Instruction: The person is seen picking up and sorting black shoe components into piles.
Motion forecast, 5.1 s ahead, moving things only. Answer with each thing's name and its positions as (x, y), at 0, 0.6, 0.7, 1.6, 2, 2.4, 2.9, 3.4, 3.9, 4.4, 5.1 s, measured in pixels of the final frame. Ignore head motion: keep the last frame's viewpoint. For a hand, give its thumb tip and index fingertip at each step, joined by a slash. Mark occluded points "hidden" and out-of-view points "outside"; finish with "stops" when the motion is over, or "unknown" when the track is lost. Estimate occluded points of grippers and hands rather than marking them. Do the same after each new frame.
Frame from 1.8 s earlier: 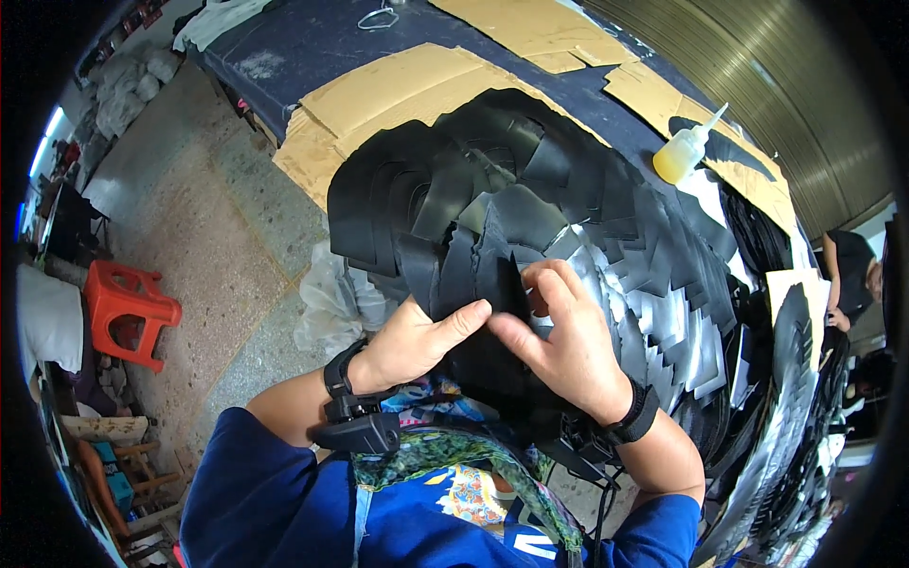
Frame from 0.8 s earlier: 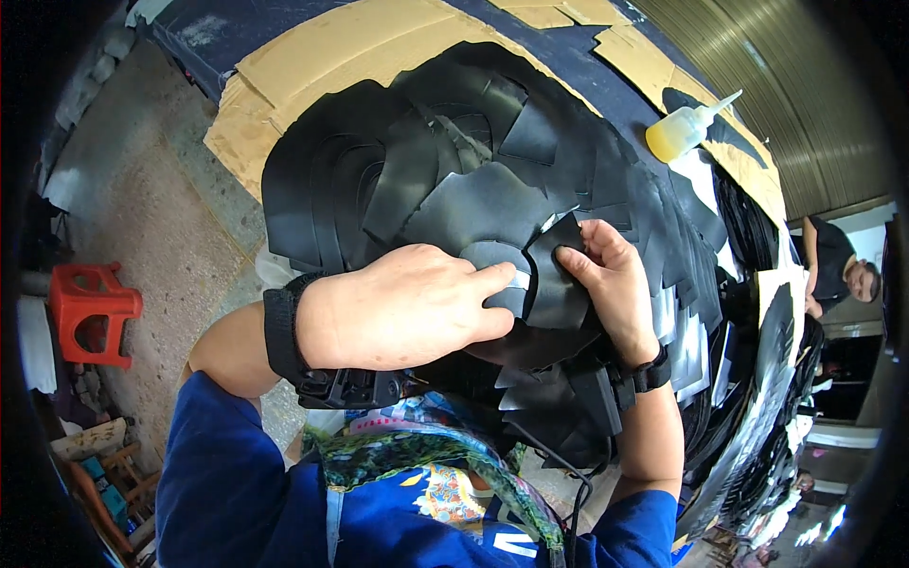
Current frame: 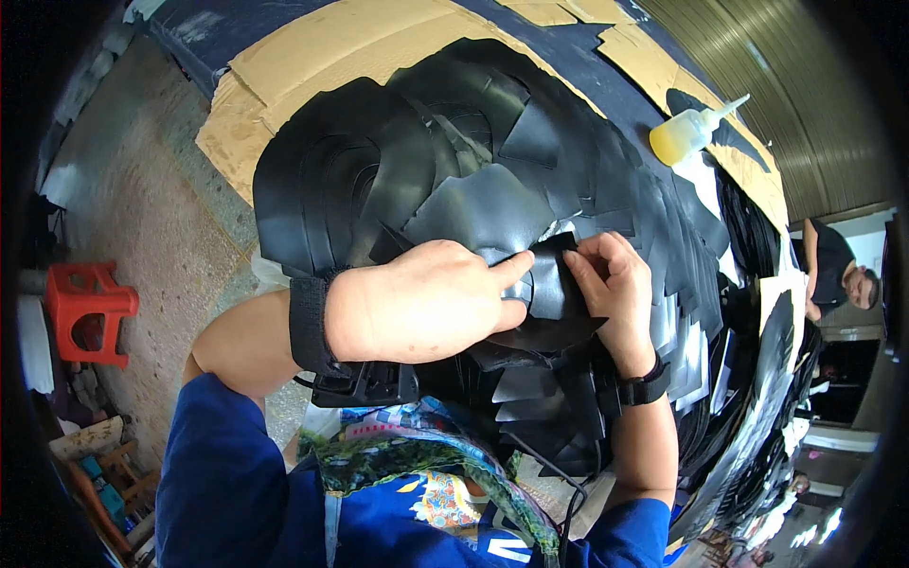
stack of black curved leather shoe pieces: (547, 319) (548, 331) (547, 334) (491, 482) (540, 496) (543, 512) (543, 527) (604, 489) (765, 479) (799, 386) (788, 352)
left hand: (477, 319)/(495, 307) (472, 320)/(493, 307) (472, 318)/(494, 305) (469, 367)/(491, 306) (476, 360)/(526, 328) (490, 382)/(521, 339) (482, 377)/(515, 291) (516, 452)/(584, 389) (624, 528)/(677, 341) (356, 324)/(345, 248) (320, 284)/(311, 226)
right hand: (569, 256)/(582, 255) (564, 251)/(577, 254) (563, 251)/(576, 252) (500, 406)/(484, 318) (543, 380)/(547, 332) (551, 388)/(573, 364) (529, 418)/(568, 356) (567, 402)/(594, 392) (694, 456)/(715, 368) (790, 349)/(789, 335) (753, 319)/(764, 303)

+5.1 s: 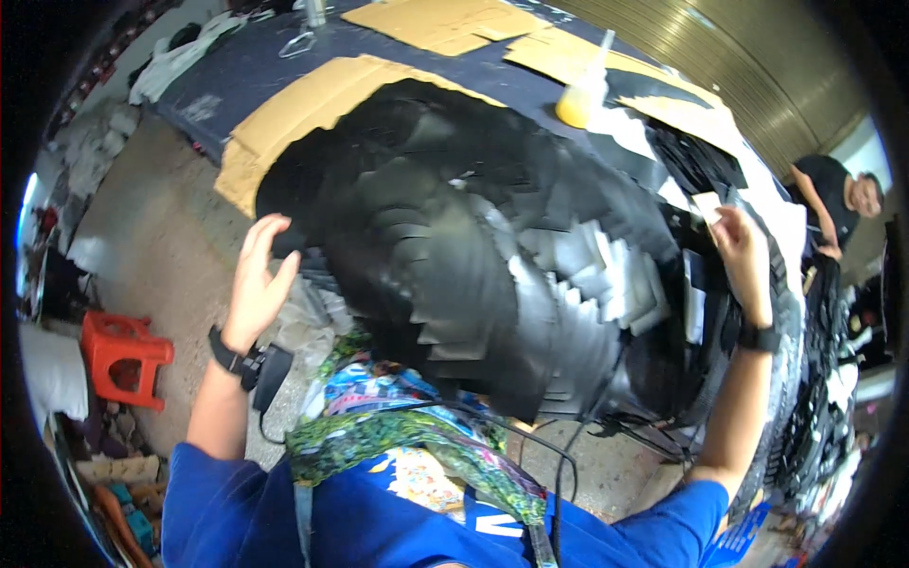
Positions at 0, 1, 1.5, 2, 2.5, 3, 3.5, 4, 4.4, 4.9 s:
stack of black U-shaped leather shoe uppers: (433, 263) (433, 263) (449, 255) (390, 286) (435, 271) (442, 276) (384, 358) (401, 251) (429, 249) (407, 273)
left hand: (296, 255)/(289, 217) (404, 246)/(392, 192) (415, 268)/(401, 203) (390, 281)/(362, 213) (388, 279)/(393, 235) (392, 276)/(387, 241) (362, 335)/(387, 279) (368, 303)/(444, 279) (355, 332)/(430, 309) (431, 312)/(491, 296)
right hand: (715, 237)/(723, 218) (508, 337)/(515, 270) (469, 248)/(511, 222) (455, 337)/(433, 303) (501, 268)/(512, 226) (493, 267)/(515, 222) (476, 363)/(460, 332) (493, 257)/(477, 189) (516, 234)/(497, 173) (460, 261)/(469, 176)

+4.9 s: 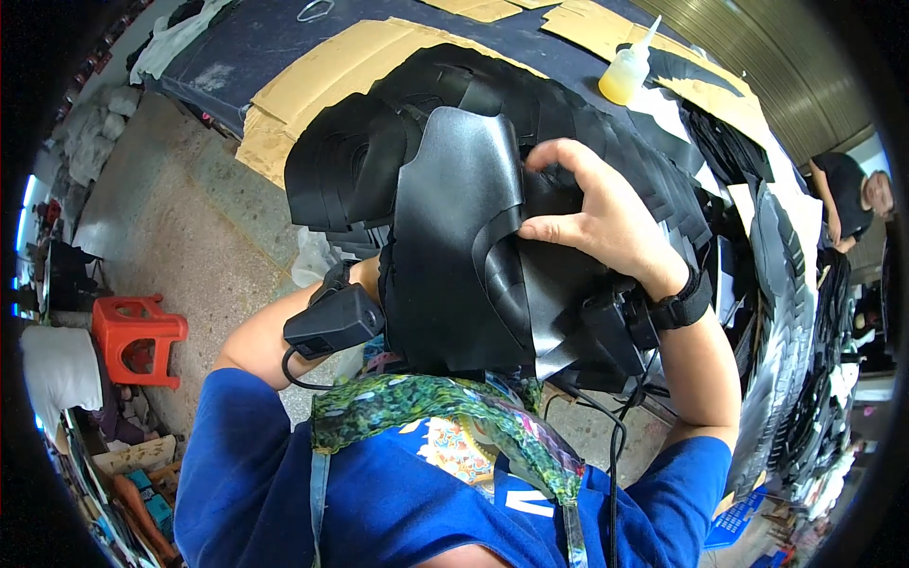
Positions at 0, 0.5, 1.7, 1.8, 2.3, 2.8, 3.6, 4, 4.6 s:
stack of black U-shaped leather shoe uppers: (476, 248) (457, 231) (486, 258) (497, 268) (501, 291) (498, 299) (474, 268) (472, 258) (459, 270)
left hand: (505, 289)/(552, 271) (491, 279)/(538, 266) (470, 206)/(522, 228) (471, 209)/(523, 227) (483, 253)/(532, 245) (485, 328)/(540, 316) (495, 263)/(536, 281) (485, 248)/(533, 276) (444, 212)/(511, 250)
right hand: (525, 236)/(533, 151) (534, 231)/(503, 102) (564, 312)/(558, 265) (570, 312)/(568, 275) (581, 343)/(584, 320) (590, 334)/(602, 276) (570, 270)/(584, 232) (565, 256)/(584, 225) (574, 383)/(553, 372)

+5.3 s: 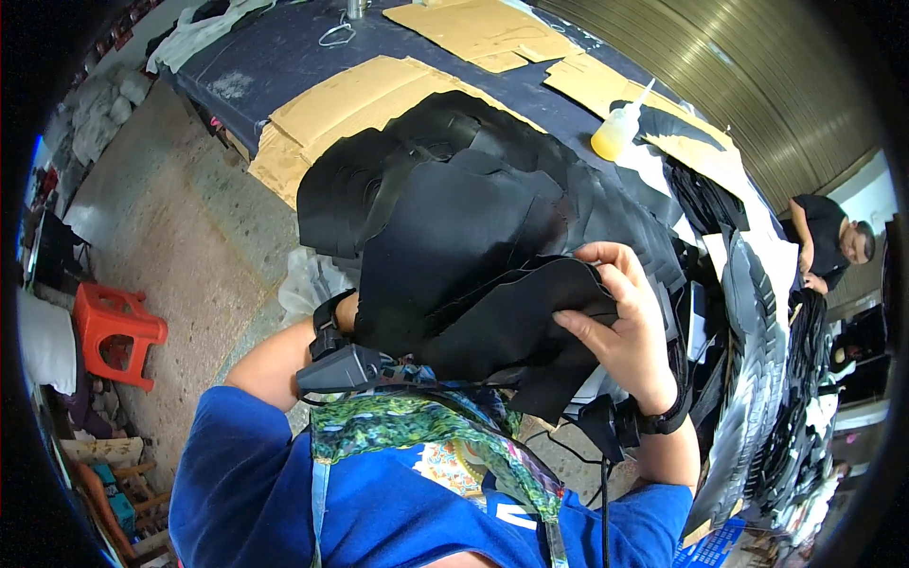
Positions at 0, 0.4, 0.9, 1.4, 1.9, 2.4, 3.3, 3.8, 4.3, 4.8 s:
stack of black U-shaped leather shoe uppers: (476, 284) (461, 275) (481, 314) (496, 314) (476, 313) (462, 318) (412, 320) (387, 316) (412, 359) (419, 345)
left hand: (478, 293)/(510, 316) (474, 307)/(504, 322) (492, 292)/(524, 300) (461, 266)/(530, 314) (466, 282)/(531, 313) (498, 336)/(521, 357) (240, 347)/(448, 339) (271, 356)/(425, 314) (313, 388)/(452, 360) (366, 343)/(446, 361)
right hand: (560, 315)/(583, 281) (565, 383)/(560, 361) (552, 288)/(562, 262) (550, 329)/(542, 304) (566, 325)/(574, 300) (528, 295)/(519, 209) (474, 329)/(478, 279) (446, 339)/(428, 248) (459, 382)/(450, 297) (463, 367)/(454, 306)

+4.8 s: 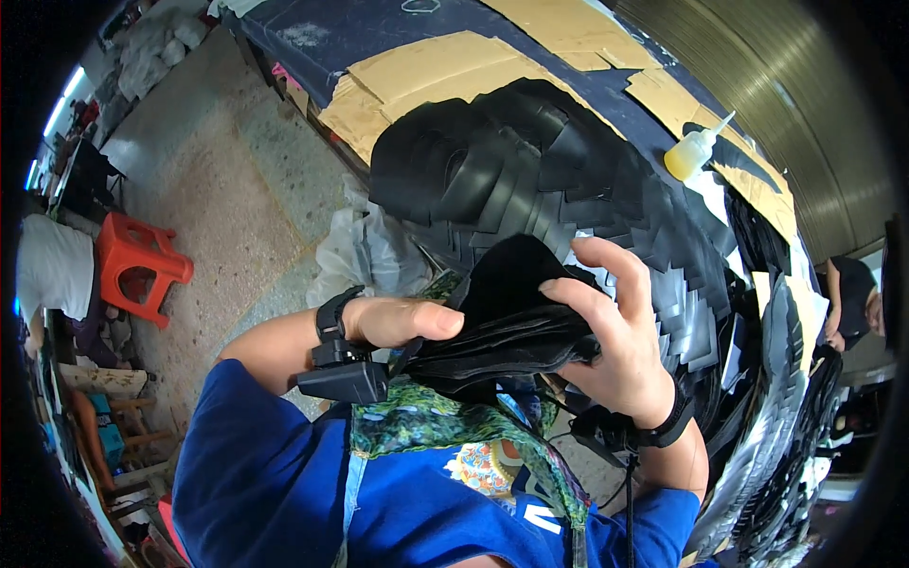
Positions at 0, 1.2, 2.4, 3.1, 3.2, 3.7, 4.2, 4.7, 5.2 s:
stack of black U-shaped leather shoe uppers: (504, 327) (442, 285) (402, 286) (391, 282) (397, 284) (382, 260) (365, 261) (327, 281) (343, 295)
single black leather shoe upper: hidden (595, 334) (575, 298) (400, 267) (403, 268) (383, 248) hidden hidden hidden
left hand: (458, 315)/(520, 347) (372, 287)/(456, 270) (358, 262)/(426, 246) (338, 270)/(412, 237) (362, 283)/(425, 247) (341, 253)/(417, 227) (313, 271)/(396, 225) (278, 258)/(340, 220) (303, 272)/(353, 242)
right hand: (539, 356)/(556, 292) (622, 251)/(627, 235) (639, 292)/(641, 272) (458, 299)/(439, 258) (456, 298)/(444, 248) (446, 340)/(429, 296) (418, 353)/(428, 333) (483, 222)/(493, 208) (486, 152)/(519, 140)

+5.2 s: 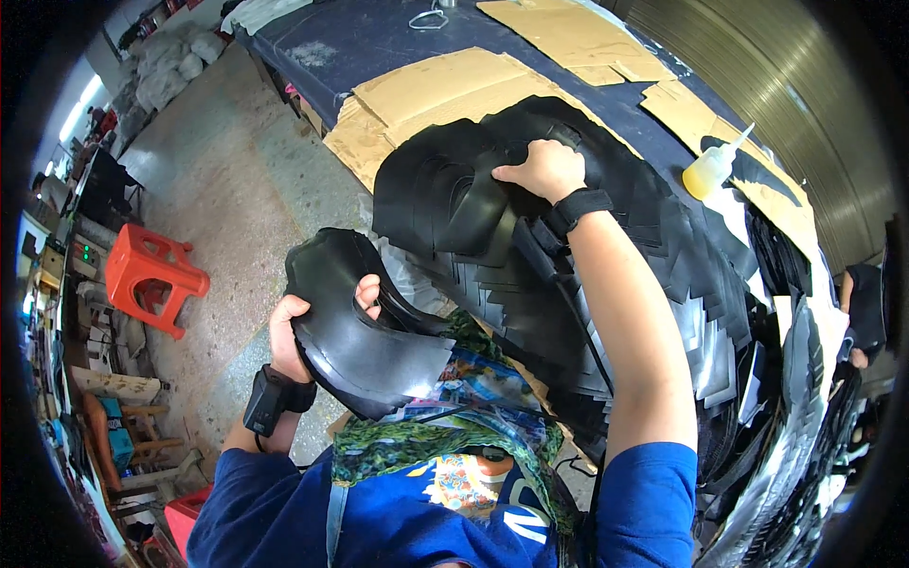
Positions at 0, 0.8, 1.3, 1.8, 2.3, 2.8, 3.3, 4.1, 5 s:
stack of black U-shaped leather shoe uppers: (345, 327) (321, 316) (335, 319) (338, 320) (340, 321) (341, 324) (346, 318) (344, 307) (319, 273)
fanned stack of black leather shoe uppers: (454, 187) (457, 178) (456, 184) (447, 200) (457, 200) (467, 219) (495, 243) (495, 248) (482, 254)
left hand: (303, 303)/(356, 272) (290, 302)/(337, 280) (300, 301)/(352, 285) (304, 301)/(357, 287) (308, 299)/(360, 285) (310, 303)/(360, 288) (310, 296)/(365, 281) (305, 299)/(365, 278) (286, 257)/(344, 247)
right hand: (496, 176)/(531, 162) (511, 160)/(515, 123) (511, 164)/(536, 143) (475, 261)/(469, 234) (512, 281)/(479, 236) (525, 268)/(522, 262) (537, 358)/(549, 324) (545, 262)/(582, 234) (541, 255)/(526, 195)

